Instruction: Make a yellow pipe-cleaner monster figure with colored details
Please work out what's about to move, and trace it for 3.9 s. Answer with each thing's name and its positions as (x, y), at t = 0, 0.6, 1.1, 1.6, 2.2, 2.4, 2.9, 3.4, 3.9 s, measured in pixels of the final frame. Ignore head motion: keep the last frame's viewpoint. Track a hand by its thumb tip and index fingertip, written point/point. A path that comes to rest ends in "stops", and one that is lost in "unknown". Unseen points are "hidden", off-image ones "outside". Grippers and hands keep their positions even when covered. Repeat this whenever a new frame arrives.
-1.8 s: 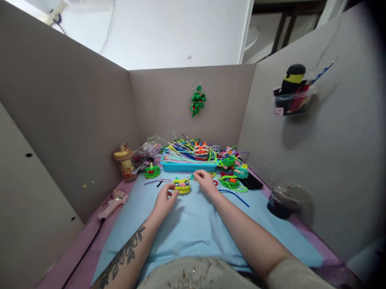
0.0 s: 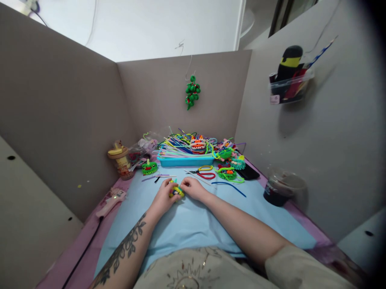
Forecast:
left hand: (178, 196)/(178, 186) (178, 198)/(179, 185) (176, 197)/(177, 184) (178, 196)/(178, 183) (178, 197)/(178, 183) (179, 196)/(178, 184) (179, 195)/(179, 184) (173, 198)/(163, 174) (173, 198)/(169, 187)
right hand: (182, 186)/(182, 189) (184, 187)/(185, 189) (182, 189)/(183, 191) (184, 190)/(180, 185) (183, 189)/(178, 189) (183, 189)/(180, 188) (181, 191)/(181, 189) (183, 197)/(182, 187) (184, 186)/(181, 186)

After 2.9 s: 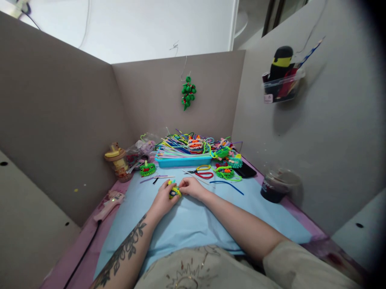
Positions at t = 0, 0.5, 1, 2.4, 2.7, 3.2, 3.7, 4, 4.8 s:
teal pipe-cleaner ear: (173, 182) (170, 183) (169, 182) (169, 184) (170, 184) (169, 184) (165, 180) (168, 177) (167, 176)
teal pipe-cleaner ear: hidden (182, 189) hidden (179, 183) (179, 183) (179, 182) (174, 177) (178, 175) (177, 175)
left hand: (178, 196)/(177, 185) (172, 199)/(161, 175) (172, 199)/(167, 188) (174, 202)/(166, 177) (175, 202)/(167, 178) (175, 202)/(168, 178) (174, 195)/(162, 176) (172, 190)/(164, 175) (167, 185)/(169, 180)
right hand: (180, 191)/(179, 189) (182, 197)/(180, 187) (183, 187)/(179, 186) (181, 182)/(180, 184) (182, 182)/(180, 183) (185, 180)/(179, 178) (181, 189)/(180, 176) (177, 188)/(179, 175) (178, 183)/(180, 174)

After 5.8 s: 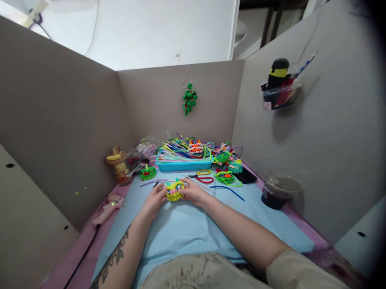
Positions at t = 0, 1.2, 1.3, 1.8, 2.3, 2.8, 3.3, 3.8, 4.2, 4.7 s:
dark blue pipe cleaner: (228, 188) hidden hidden (206, 182) (199, 183) (196, 190) (194, 195) (181, 201) (169, 208) (166, 212)
pale pink pipe cleaner: (165, 182) (165, 182) (165, 182) (165, 182) (166, 170) (178, 175) (175, 176) hidden hidden hidden
left hand: (168, 187)/(166, 184) (144, 187)/(139, 185) (144, 185)/(139, 183) (159, 177)/(160, 178) (163, 174)/(161, 174) (180, 178)/(180, 178) (174, 176)/(178, 174) (186, 180)/(186, 185) (185, 183)/(185, 190) (186, 185)/(185, 191)
right hand: (177, 191)/(178, 181) (217, 186)/(214, 186) (214, 178)/(210, 178) (199, 167)/(196, 166) (193, 174)/(189, 173) (188, 177)/(186, 171) (188, 175)/(188, 176) (186, 179)/(186, 180) (186, 181)/(184, 180) (186, 181)/(187, 185)

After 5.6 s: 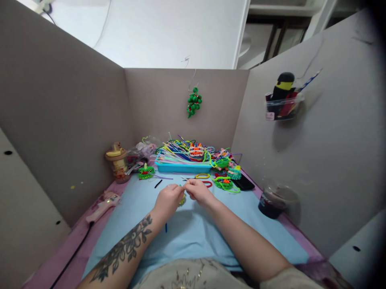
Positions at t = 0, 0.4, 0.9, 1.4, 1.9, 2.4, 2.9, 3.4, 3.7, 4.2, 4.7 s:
dark blue pipe cleaner: (166, 224) (165, 208) (162, 224) (165, 207) (168, 207) (171, 207) (170, 190) (170, 176) (165, 184) (172, 190) (165, 208)
left hand: (183, 192)/(183, 196) (184, 190)/(181, 196) (182, 193)/(183, 198) (184, 191)/(182, 198) (184, 192)/(182, 194) (185, 193)/(180, 199) (180, 190)/(180, 194) (186, 189)/(186, 192) (182, 189)/(182, 188) (175, 188)/(178, 185) (184, 192)/(181, 196)
right hand: (184, 187)/(189, 189) (185, 185)/(184, 185) (182, 188)/(189, 191) (185, 185)/(185, 187) (186, 186)/(185, 190) (184, 190)/(180, 190) (186, 185)/(185, 190) (188, 187)/(184, 188) (187, 184)/(187, 189) (190, 180)/(189, 183) (188, 188)/(184, 191)

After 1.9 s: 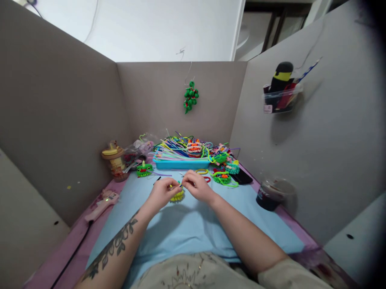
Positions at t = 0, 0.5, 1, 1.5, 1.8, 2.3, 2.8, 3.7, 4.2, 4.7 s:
dark blue pipe cleaner: (166, 204) (168, 204) (168, 187) (168, 173) (163, 181) (170, 187) (163, 205) (164, 180) (161, 189) (169, 205)
pale pink pipe cleaner: hidden hidden hidden hidden hidden (168, 188) (169, 185) (172, 188) (172, 201) hidden
left hand: (182, 189)/(180, 190) (182, 190)/(177, 196) (177, 187)/(178, 190) (183, 186)/(183, 188) (180, 186)/(179, 184) (173, 185)/(176, 182) (181, 189)/(179, 193) (176, 183)/(177, 192) (178, 191)/(180, 191) (175, 193)/(181, 191)
right hand: (184, 183)/(183, 187) (181, 187)/(177, 186) (183, 182)/(183, 186) (186, 183)/(181, 184) (184, 181)/(185, 185) (188, 177)/(186, 180) (185, 185)/(182, 187) (188, 178)/(185, 180) (185, 183)/(181, 186) (184, 186)/(186, 188)

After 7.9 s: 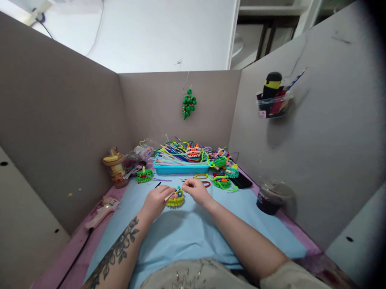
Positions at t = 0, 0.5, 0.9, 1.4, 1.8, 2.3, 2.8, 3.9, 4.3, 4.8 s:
dark blue pipe cleaner: (163, 209) (160, 210) (171, 196) (170, 204) (168, 212) (166, 212) (164, 211) (169, 209) (171, 208) hidden
left hand: (172, 196)/(174, 191) (178, 194)/(177, 200) (177, 198)/(177, 198) (174, 196)/(175, 198) stops
right hand: (183, 187)/(185, 190) (179, 193)/(175, 193) (182, 191)/(179, 194) (181, 194)/(182, 197) (180, 193)/(175, 194) (180, 192)/(181, 196) (179, 194)/(175, 194) (179, 193)/(178, 196) (180, 192)/(177, 194) (181, 196)/(182, 199)

